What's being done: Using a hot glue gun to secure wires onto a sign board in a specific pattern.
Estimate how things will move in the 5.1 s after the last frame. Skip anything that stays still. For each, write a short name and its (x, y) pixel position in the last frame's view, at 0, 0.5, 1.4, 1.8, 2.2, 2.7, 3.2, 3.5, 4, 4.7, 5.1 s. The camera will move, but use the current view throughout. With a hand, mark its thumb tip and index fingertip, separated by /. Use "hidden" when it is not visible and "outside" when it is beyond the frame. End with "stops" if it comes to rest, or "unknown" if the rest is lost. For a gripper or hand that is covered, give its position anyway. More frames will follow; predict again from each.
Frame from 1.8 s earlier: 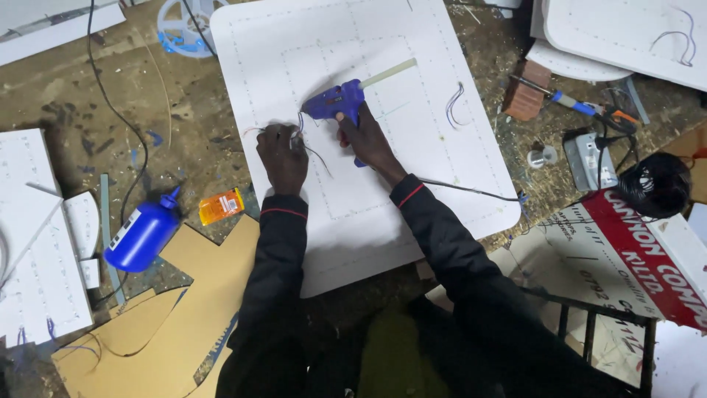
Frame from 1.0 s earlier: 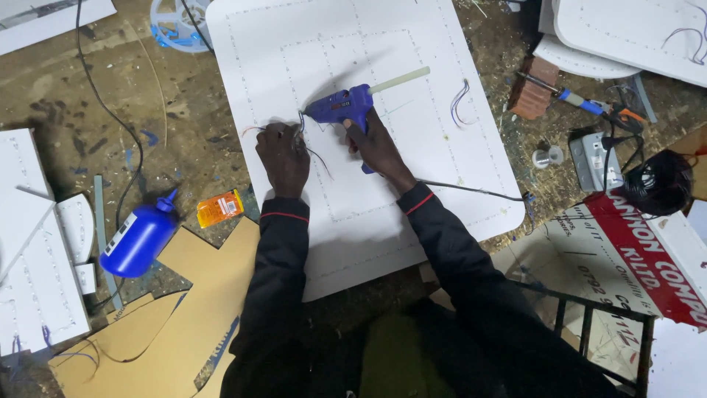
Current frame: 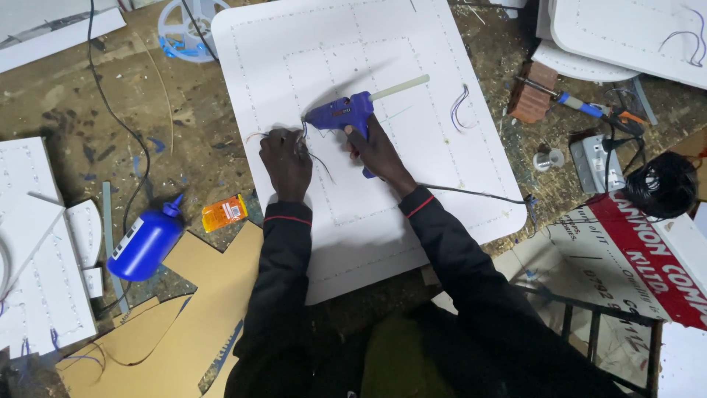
blue hot glue gun: (346, 113) (347, 112) (321, 54) (319, 49) (315, 49) (315, 51) (279, 29) (261, 11) (259, 3) (275, 41) (319, 119)
left hand: (300, 143)/(300, 134) (300, 140)/(300, 133) (299, 134)/(297, 130) (299, 135)/(295, 131) (298, 135)/(294, 131) (298, 133)/(294, 129) (252, 98)/(240, 90) (253, 95)/(245, 87) (252, 94)/(243, 88) (238, 109)/(226, 100) (251, 151)/(244, 130)
right hand: (344, 124)/(349, 126) (345, 124)/(350, 127) (318, 60)/(322, 64) (316, 59)/(322, 64) (313, 58)/(319, 64) (312, 66)/(322, 64) (276, 37)/(282, 45) (259, 16)/(265, 22) (258, 11)/(267, 13) (276, 47)/(282, 50) (321, 127)/(324, 126)

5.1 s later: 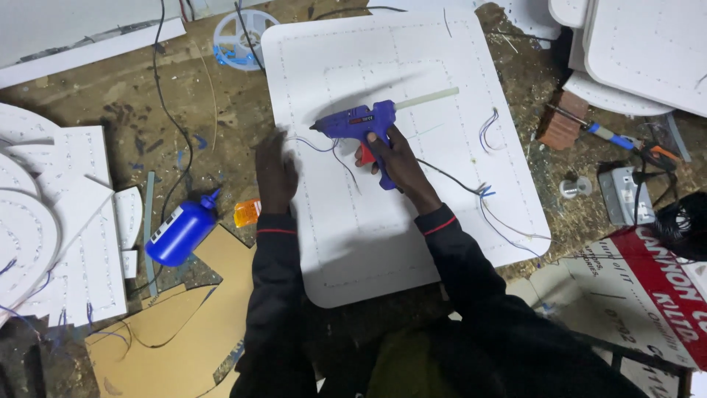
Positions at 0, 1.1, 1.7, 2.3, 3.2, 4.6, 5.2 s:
blue hot glue gun: (360, 123) (339, 159) (361, 178) (381, 249) (377, 283) (439, 253) (469, 244)
small clear-handled screwdriver: hidden (281, 166) (281, 180) (292, 235) (294, 243) (288, 242) (288, 241)
left hand: (288, 150)/(284, 129) (281, 158)/(283, 145) (286, 171)/(284, 157) (293, 227)/(293, 212) (298, 233)/(302, 218) (292, 230)/(298, 215) (291, 227)/(294, 216)
right hand: (363, 129)/(363, 130) (340, 172)/(344, 173) (359, 189)/(363, 182) (390, 266)/(385, 242) (386, 306)/(382, 264) (432, 280)/(432, 260) (476, 263)/(461, 250)

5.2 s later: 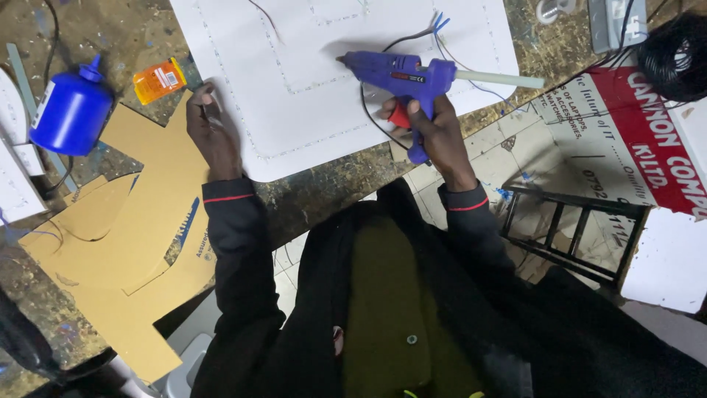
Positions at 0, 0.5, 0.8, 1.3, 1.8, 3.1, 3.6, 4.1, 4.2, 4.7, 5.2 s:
blue hot glue gun: (404, 77) (503, 77) (450, 119) (437, 117) (448, 109) (661, 48) outside outside outside (647, 28) (611, 36)
small clear-handled screwdriver: (207, 114) (273, 107) (293, 109) (319, 117) (337, 117) (457, 58) hidden hidden hidden (516, 102) (492, 95)
left hand: (203, 94)/(209, 83) (281, 93)/(282, 84) (304, 97)/(307, 89) (336, 101)/(339, 98) (354, 101)/(358, 98) (462, 49)/(450, 26) (584, 63)/(569, 55) (561, 89)/(567, 67) (556, 90)/(559, 69) (531, 93)/(528, 75) (504, 81)/(501, 74)
right hand: (409, 97)/(398, 90) (498, 99)/(488, 89) (451, 141)/(451, 118) (438, 138)/(439, 123) (445, 129)/(451, 116) (673, 67)/(646, 76) outside outside/(703, 45) outside/(700, 37) (652, 42)/(637, 45) (621, 46)/(600, 51)

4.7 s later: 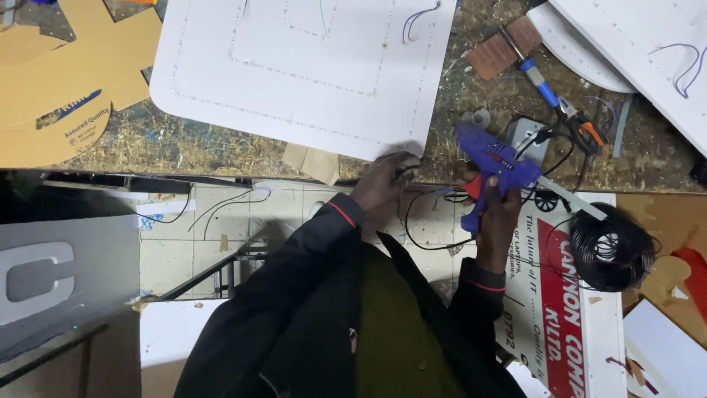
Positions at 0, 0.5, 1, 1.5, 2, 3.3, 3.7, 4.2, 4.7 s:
blue hot glue gun: (496, 160) (475, 155) (461, 145) (465, 146) (460, 150) (460, 144) (481, 127) (450, 65) (453, 77)
white sign board with wires: (307, 50) (307, 50) (307, 50) (307, 50) (307, 50) (307, 50) outside outside outside
small clear-handled screwdriver: (400, 174) (378, 153) (366, 152) (366, 158) (344, 159) (250, 152) hidden hidden hidden
left hand: (413, 172)/(418, 158) (391, 147)/(393, 141) (377, 141)/(380, 141) (383, 150)/(384, 145) (365, 152)/(367, 148) (256, 137)/(252, 131) (277, 113)/(272, 98) (245, 63)/(243, 46) (238, 94)/(247, 84)
right hand: (493, 172)/(489, 171) (476, 164)/(468, 164) (462, 156)/(456, 159) (461, 158)/(458, 152) (457, 162)/(451, 155) (447, 147)/(451, 145) (460, 136)/(460, 145) (436, 65)/(433, 79) (441, 83)/(446, 78)

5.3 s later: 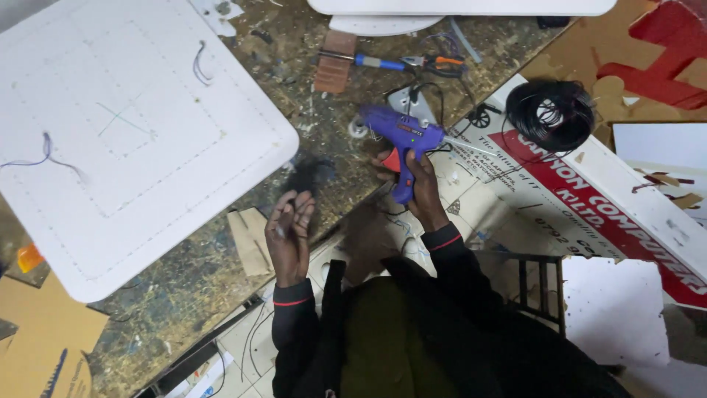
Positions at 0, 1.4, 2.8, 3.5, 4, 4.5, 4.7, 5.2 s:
blue hot glue gun: (404, 133) (532, 0) outside outside outside outside outside outside
small clear-handled screwdriver: (285, 222) (454, 43) (456, 34) (454, 32) (425, 28) (329, 38) (325, 30) (323, 28)
left hand: (289, 208)/(293, 192) (462, 30)/(460, 19) (462, 19)/(449, 14) (462, 16)/(448, 10) (430, 10)/(417, 3) (330, 18)/(307, 13) (327, 2)/outside (324, 6)/outside
right hand: (412, 150)/(395, 142) (542, 12)/(535, 32) outside/(540, 14) outside/(548, 10) outside outside outside outside

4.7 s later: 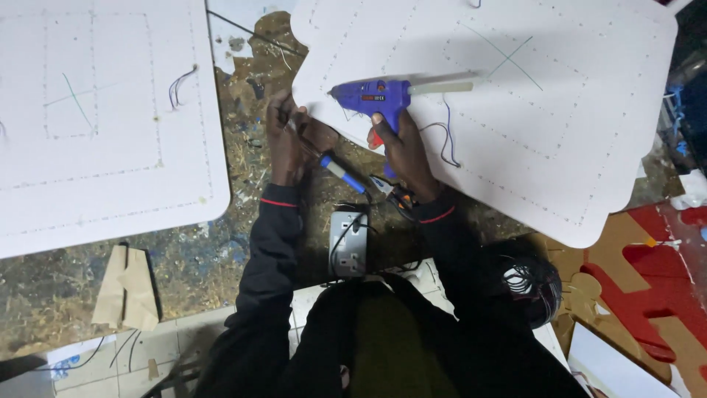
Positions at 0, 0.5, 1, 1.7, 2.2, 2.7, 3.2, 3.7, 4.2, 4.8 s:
blue hot glue gun: (376, 97) (367, 96) (378, 93) (439, 91) (434, 88) (429, 75) (445, 76) (516, 109) (611, 188) (609, 197)
small clear-handled screwdriver: (293, 126) (290, 124) (290, 124) (326, 135) (329, 138) (333, 143) (338, 150) (378, 166) (452, 215) (508, 225)
left hand: (303, 105)/(286, 88) (298, 106)/(285, 88) (299, 108)/(289, 90) (339, 114)/(334, 100) (344, 118)/(342, 106) (347, 125)/(349, 114) (355, 131)/(357, 124) (404, 153)/(406, 146) (473, 207)/(478, 202) (532, 218)/(535, 214)
right hand: (374, 109)/(372, 123) (366, 113)/(366, 126) (374, 110)/(376, 115) (437, 107)/(432, 107) (427, 103)/(425, 104) (423, 88)/(421, 92) (439, 89)/(438, 89) (513, 128)/(499, 121) (617, 206)/(592, 201) (607, 211)/(585, 217)

